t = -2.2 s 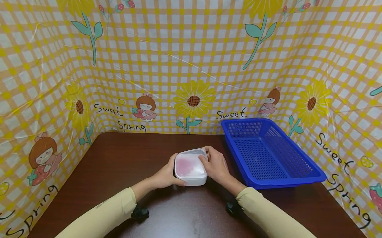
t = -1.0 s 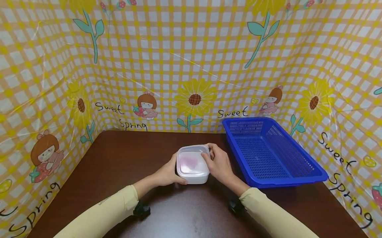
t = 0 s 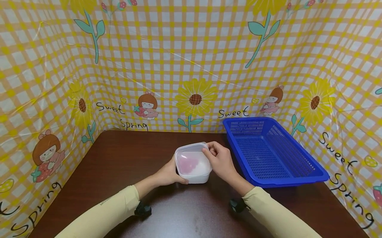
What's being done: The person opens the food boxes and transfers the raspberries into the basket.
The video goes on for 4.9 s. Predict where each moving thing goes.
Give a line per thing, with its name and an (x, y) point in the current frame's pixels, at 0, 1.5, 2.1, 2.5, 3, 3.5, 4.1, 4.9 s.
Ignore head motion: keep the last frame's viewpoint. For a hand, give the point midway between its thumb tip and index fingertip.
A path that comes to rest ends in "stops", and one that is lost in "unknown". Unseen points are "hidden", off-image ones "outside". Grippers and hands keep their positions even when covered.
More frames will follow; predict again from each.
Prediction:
translucent plastic lid: (193, 159) (191, 138) (187, 136) (185, 139) (187, 141) (189, 144) stops
right hand: (214, 149) (211, 131) (205, 132) (204, 136) (210, 139) (211, 143) (211, 147) (209, 146)

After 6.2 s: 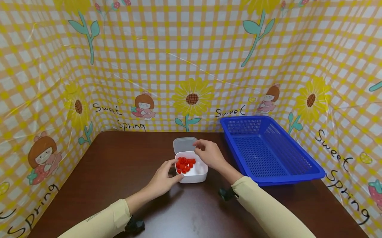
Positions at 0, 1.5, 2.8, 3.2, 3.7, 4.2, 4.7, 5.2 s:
right hand: (205, 147) (190, 156) (188, 162) (188, 162) (189, 163) stops

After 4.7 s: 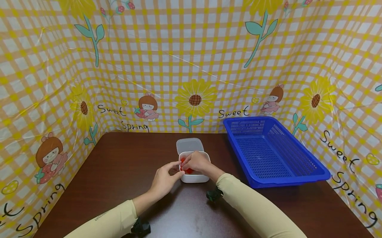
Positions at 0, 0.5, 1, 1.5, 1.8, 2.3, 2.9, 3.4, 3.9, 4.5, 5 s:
red raspberry: hidden hidden hidden hidden hidden hidden hidden hidden hidden (182, 159) (187, 153)
right hand: (193, 167) (193, 166) (194, 160) (193, 160) (193, 161) (193, 162) (193, 163) (192, 163) (192, 162) (193, 158) (197, 152)

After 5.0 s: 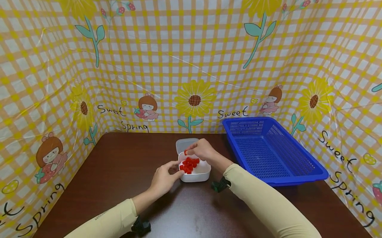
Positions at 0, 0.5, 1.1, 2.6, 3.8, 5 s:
red raspberry: (186, 153) (194, 143) (206, 135) (246, 136) (248, 148) (248, 148)
right hand: (196, 152) (204, 143) (216, 134) (254, 136) (258, 136) (219, 140)

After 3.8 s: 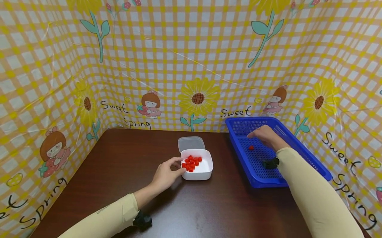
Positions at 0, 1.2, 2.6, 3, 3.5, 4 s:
right hand: (261, 136) (222, 139) (202, 155) (204, 157) (200, 160) (200, 161)

